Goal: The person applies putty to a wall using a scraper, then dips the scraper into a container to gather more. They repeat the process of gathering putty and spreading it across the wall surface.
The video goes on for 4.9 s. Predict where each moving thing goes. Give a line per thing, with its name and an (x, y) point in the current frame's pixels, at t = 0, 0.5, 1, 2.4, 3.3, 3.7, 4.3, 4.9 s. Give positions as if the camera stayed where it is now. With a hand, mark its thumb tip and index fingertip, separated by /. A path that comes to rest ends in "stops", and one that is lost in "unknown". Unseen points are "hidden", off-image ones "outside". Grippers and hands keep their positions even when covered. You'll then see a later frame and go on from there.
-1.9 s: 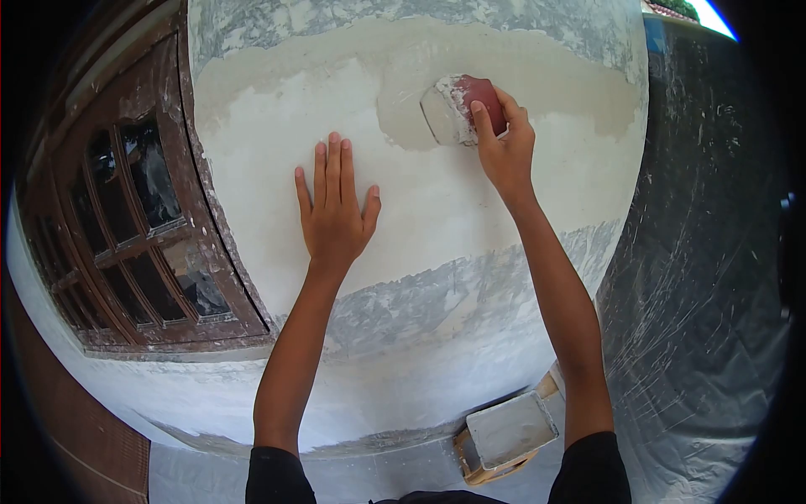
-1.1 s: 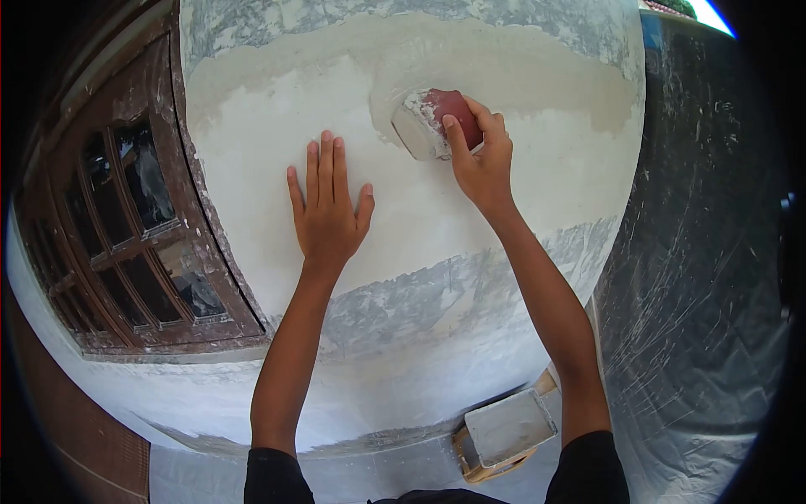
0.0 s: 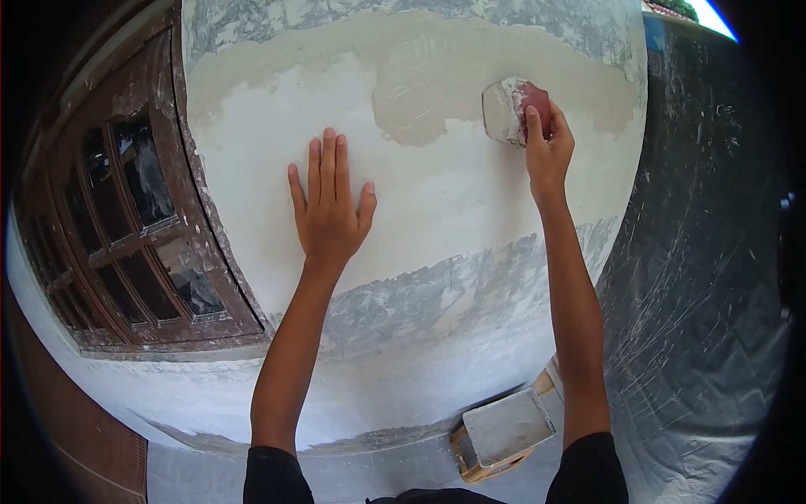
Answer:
red putty scraper: (515, 111) (485, 120) (544, 124) (555, 100) (498, 106) (541, 111) (488, 111) (422, 138)
right hand: (530, 109)/(534, 98) (504, 116)/(510, 100) (554, 121)/(558, 113) (564, 94)/(565, 90) (516, 101)/(520, 88) (552, 109)/(556, 100) (499, 109)/(511, 93) (437, 131)/(446, 107)

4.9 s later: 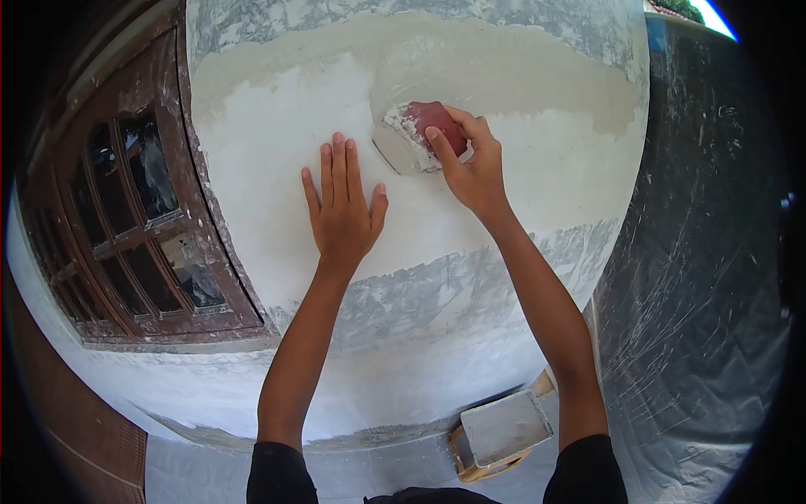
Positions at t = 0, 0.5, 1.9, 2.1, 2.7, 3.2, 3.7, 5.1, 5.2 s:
red putty scraper: (418, 136) (463, 106) (547, 106) (417, 110) (547, 90) (519, 71) (415, 109) (559, 116) (500, 113)
right hand: (433, 130)/(442, 106) (478, 101)/(484, 87) (560, 106)/(562, 100) (435, 104)/(445, 82) (562, 89)/(562, 84) (533, 69)/(536, 66) (433, 102)/(442, 83) (577, 117)/(579, 113) (520, 112)/(525, 102)

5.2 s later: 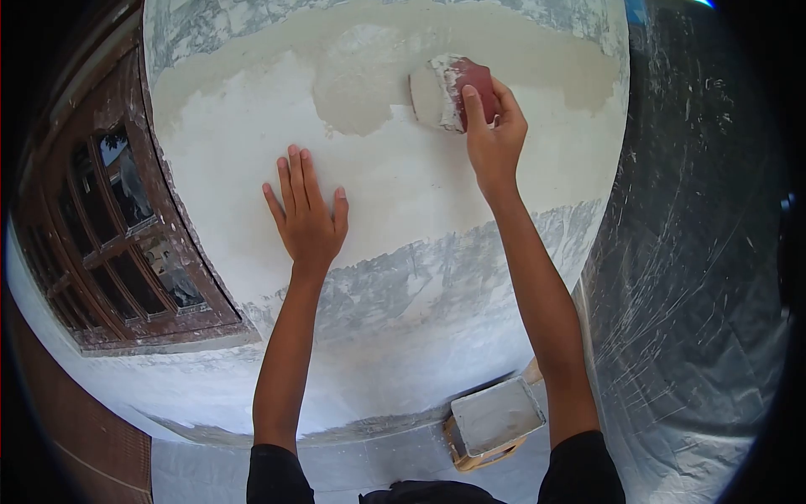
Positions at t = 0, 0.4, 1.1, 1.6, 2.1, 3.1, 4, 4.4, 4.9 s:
red putty scraper: (451, 93) (483, 88) (364, 114) (508, 88) (456, 68) (519, 91) (543, 305) (521, 386) (521, 408)
right hand: (471, 90)/(479, 79) (497, 85)/(502, 79) (377, 111)/(383, 91) (520, 87)/(526, 81) (472, 64)/(477, 60) (532, 89)/(534, 87) (552, 299)/(549, 291) (526, 382)/(525, 376) (527, 407)/(525, 401)

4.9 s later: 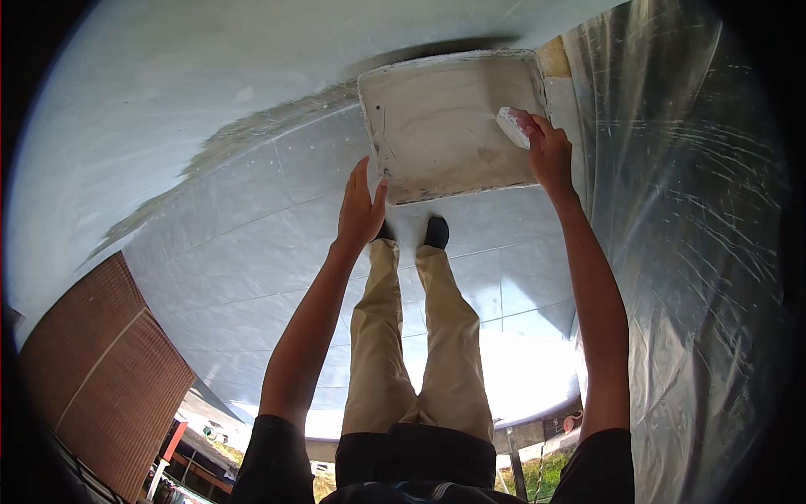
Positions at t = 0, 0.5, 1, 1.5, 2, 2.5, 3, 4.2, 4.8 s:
red putty scraper: (519, 127) (512, 145) (519, 156) (522, 159) (523, 161) (517, 163) (503, 167) (530, 103) hidden
right hand: (531, 131)/(530, 116) (529, 149)/(521, 138) (536, 154)/(528, 145) (541, 154)/(527, 147) (537, 154)/(527, 148) (528, 156)/(519, 150) (512, 158)/(504, 153) (585, 77)/(524, 57) unknown

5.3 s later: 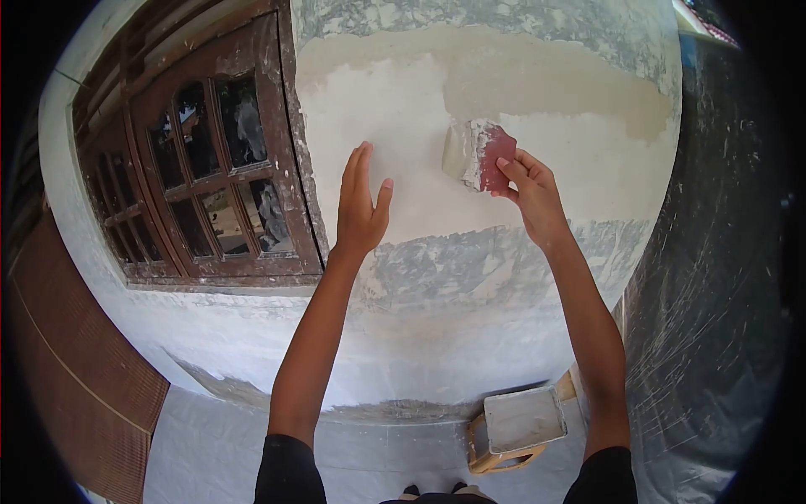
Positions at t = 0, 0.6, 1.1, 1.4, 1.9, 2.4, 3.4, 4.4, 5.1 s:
red putty scraper: (479, 156) (432, 56) (419, 80) (417, 81) (416, 98) (406, 130) (464, 56) (468, 65) (479, 57)
left hand: (387, 179)/(368, 145) (384, 120)/(364, 86) (376, 120)/(362, 85) stops
right hand: (501, 158)/(489, 153) (459, 73)/(448, 54) (434, 106)/(419, 83) (431, 109)/(419, 84) (431, 126)/(418, 111) (423, 147)/(413, 131) (473, 52)/(491, 34) (480, 61)/(497, 42) (489, 54)/(505, 39)

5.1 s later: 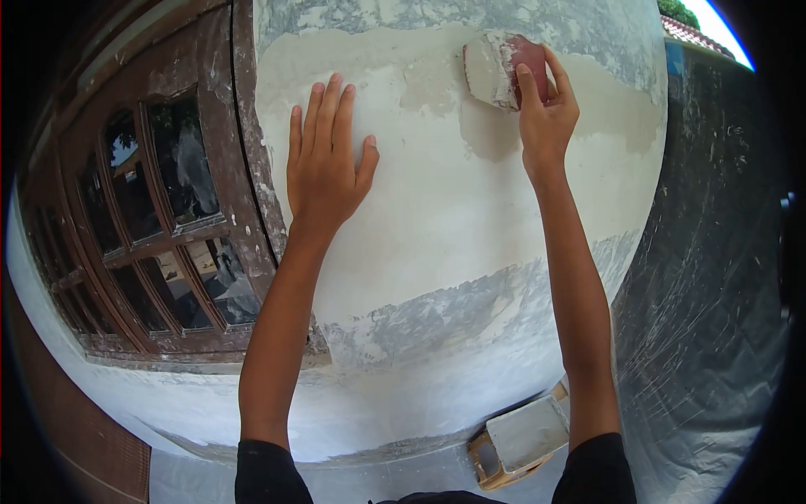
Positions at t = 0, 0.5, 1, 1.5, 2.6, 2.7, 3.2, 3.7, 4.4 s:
red putty scraper: (504, 71) (510, 68) (493, 63) (510, 55) (533, 69) (536, 67) (532, 61) (512, 62) (523, 57)
right hand: (522, 68)/(535, 51) (522, 65)/(537, 47) (518, 56)/(530, 37) (523, 51)/(538, 32) (541, 64)/(555, 50) (546, 64)/(560, 50) (540, 57)/(555, 43) (535, 56)/(547, 40) (531, 53)/(542, 33)

